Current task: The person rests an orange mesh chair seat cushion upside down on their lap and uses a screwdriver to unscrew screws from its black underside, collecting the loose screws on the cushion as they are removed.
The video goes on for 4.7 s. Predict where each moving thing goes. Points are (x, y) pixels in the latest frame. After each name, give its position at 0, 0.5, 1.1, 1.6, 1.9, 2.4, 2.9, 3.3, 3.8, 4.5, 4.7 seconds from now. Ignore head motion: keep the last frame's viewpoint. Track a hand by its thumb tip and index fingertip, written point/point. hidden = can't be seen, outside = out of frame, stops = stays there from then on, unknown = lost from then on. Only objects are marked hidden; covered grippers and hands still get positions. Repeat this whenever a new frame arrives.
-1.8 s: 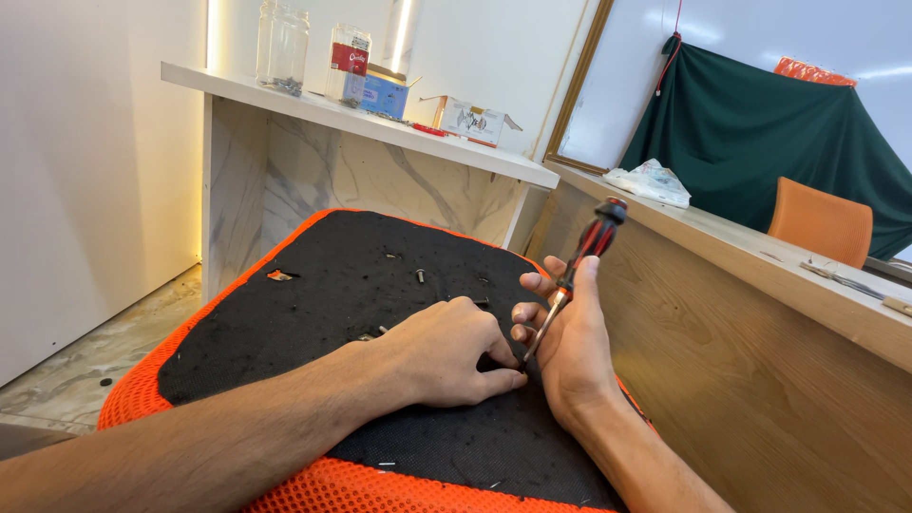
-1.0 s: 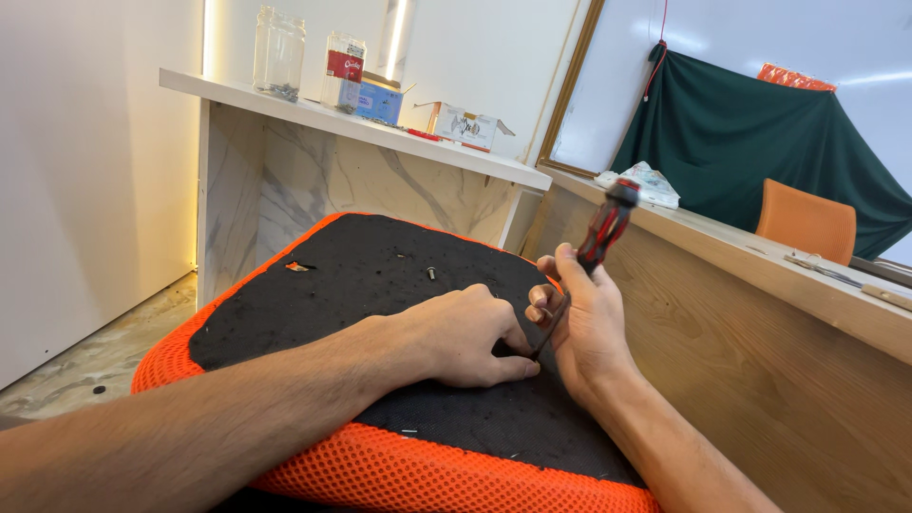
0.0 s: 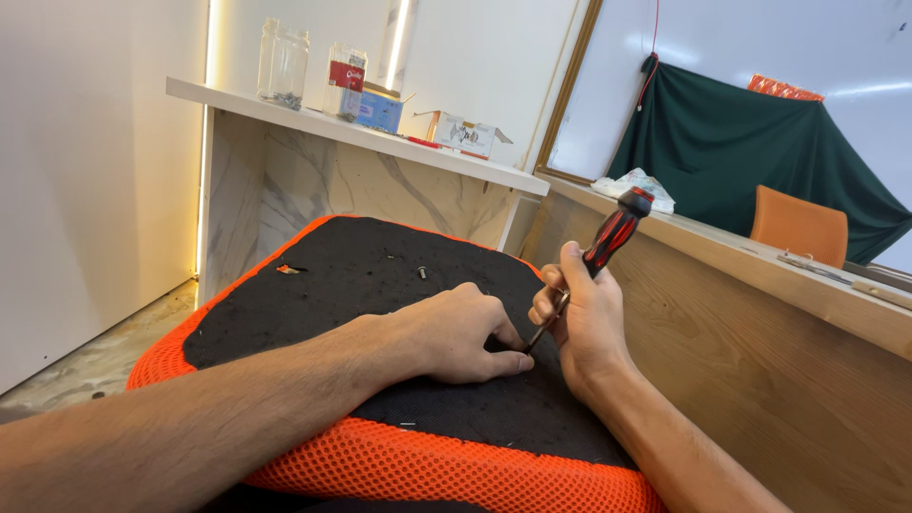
red and black screwdriver: (587, 266) (581, 262) (579, 276) (579, 280) (563, 269) (566, 269) (562, 268) (565, 270) (568, 272) (570, 284) (565, 273)
right hand: (576, 239)/(565, 264) (566, 247)/(551, 259) (572, 265)/(556, 271) (576, 266)/(559, 275) (575, 259)/(547, 269) (567, 261)/(550, 273) (562, 259)/(547, 273) (565, 260)/(550, 274) (570, 258)/(551, 273) (597, 263)/(549, 264) (580, 260)/(551, 266)

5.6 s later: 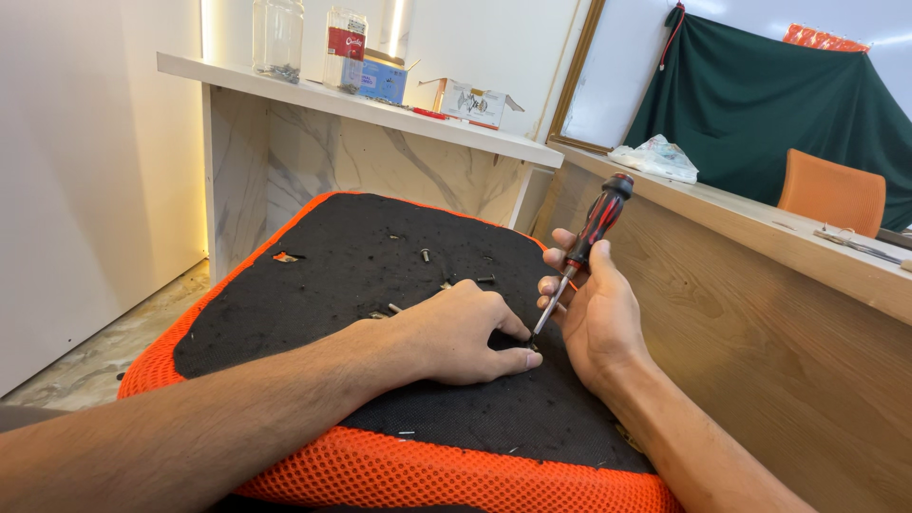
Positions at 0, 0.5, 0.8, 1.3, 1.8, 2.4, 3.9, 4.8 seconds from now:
left hand: (532, 363)/(522, 346) (527, 364)/(521, 342) (523, 363)/(515, 341) (524, 366)/(515, 346) (524, 368)/(511, 344) (526, 363)/(505, 332) stops
right hand: (607, 236)/(558, 236) (598, 243)/(558, 238) (586, 242)/(563, 252) (583, 240)/(562, 250) (616, 245)/(565, 256) (599, 245)/(557, 241) (601, 248)/(562, 243) (616, 249)/(570, 243)

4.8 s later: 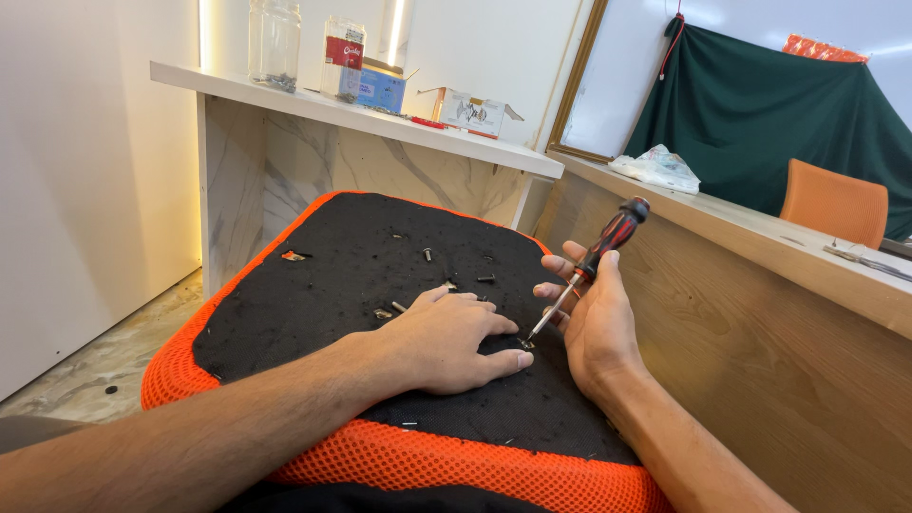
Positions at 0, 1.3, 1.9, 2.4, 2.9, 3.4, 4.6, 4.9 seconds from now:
left hand: (523, 367)/(507, 337) (524, 366)/(507, 336) (524, 364)/(507, 334) (523, 363)/(508, 336) (523, 364)/(508, 334) (523, 364)/(508, 334) (509, 339)/(516, 339) (526, 352)/(518, 346)
right hand: (613, 255)/(567, 249) (579, 246)/(560, 256) (607, 247)/(568, 243) (603, 246)/(557, 242) (612, 247)/(568, 246) (616, 247)/(568, 248) (591, 239)/(564, 247) (605, 247)/(565, 243)

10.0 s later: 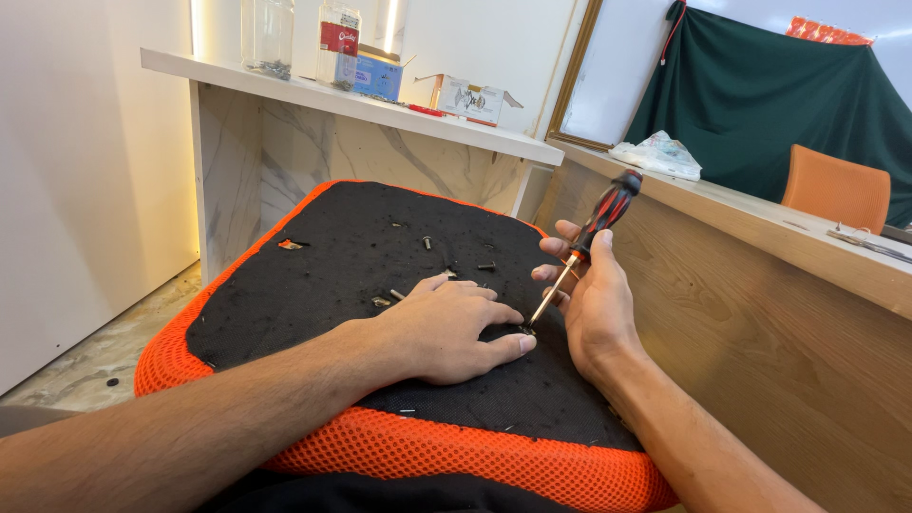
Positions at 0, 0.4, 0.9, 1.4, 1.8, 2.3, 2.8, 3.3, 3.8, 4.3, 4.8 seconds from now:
red and black screwdriver: (583, 245) (596, 255) (596, 248) (596, 246) (582, 226) (595, 230) (594, 234) (589, 237) (586, 242) (589, 243) (584, 234)
left hand: (527, 348)/(513, 330) (526, 348)/(513, 331) (527, 349)/(512, 329) (526, 348)/(515, 325) (530, 348)/(518, 327) (534, 349)/(521, 328) (534, 353)/(524, 319) (536, 340)/(497, 258) (512, 284)/(491, 295) (541, 285)/(504, 280) (539, 357)/(513, 322)
right hand: (609, 232)/(559, 230) (604, 230)/(577, 240) (586, 229)/(569, 238) (590, 227)/(570, 236) (591, 215)/(563, 232) (595, 218)/(571, 232) (587, 223)/(565, 233) (592, 229)/(568, 232) (611, 230)/(568, 221) (612, 230)/(568, 227) (595, 227)/(565, 227)

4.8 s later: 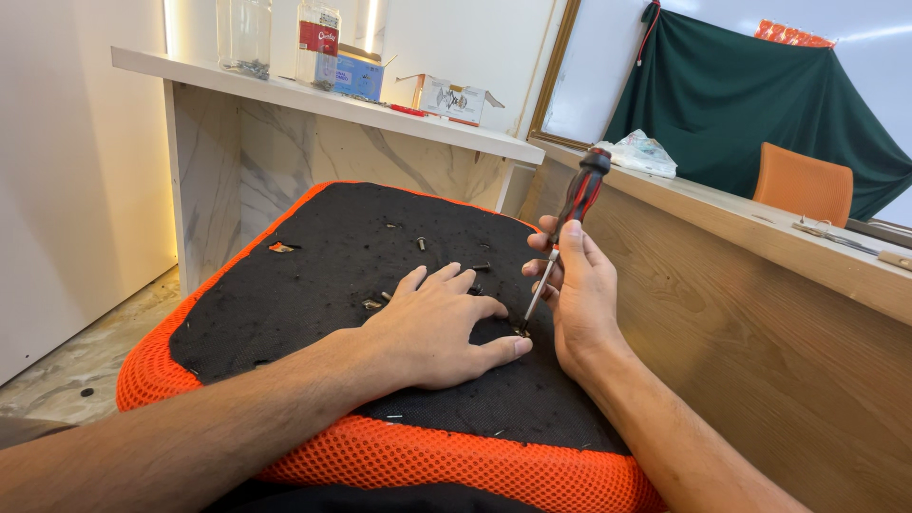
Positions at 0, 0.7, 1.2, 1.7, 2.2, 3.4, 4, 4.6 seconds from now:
red and black screwdriver: (564, 231) (574, 235) (576, 238) (572, 239) (567, 234) (567, 230) (580, 242) (577, 238)
right hand: (574, 223)/(546, 224) (575, 220)/(555, 230) (598, 225)/(565, 220) (593, 224)/(554, 221) (586, 222)/(546, 217) (559, 223)/(546, 235) (563, 226)/(549, 236) (576, 227)/(545, 231)

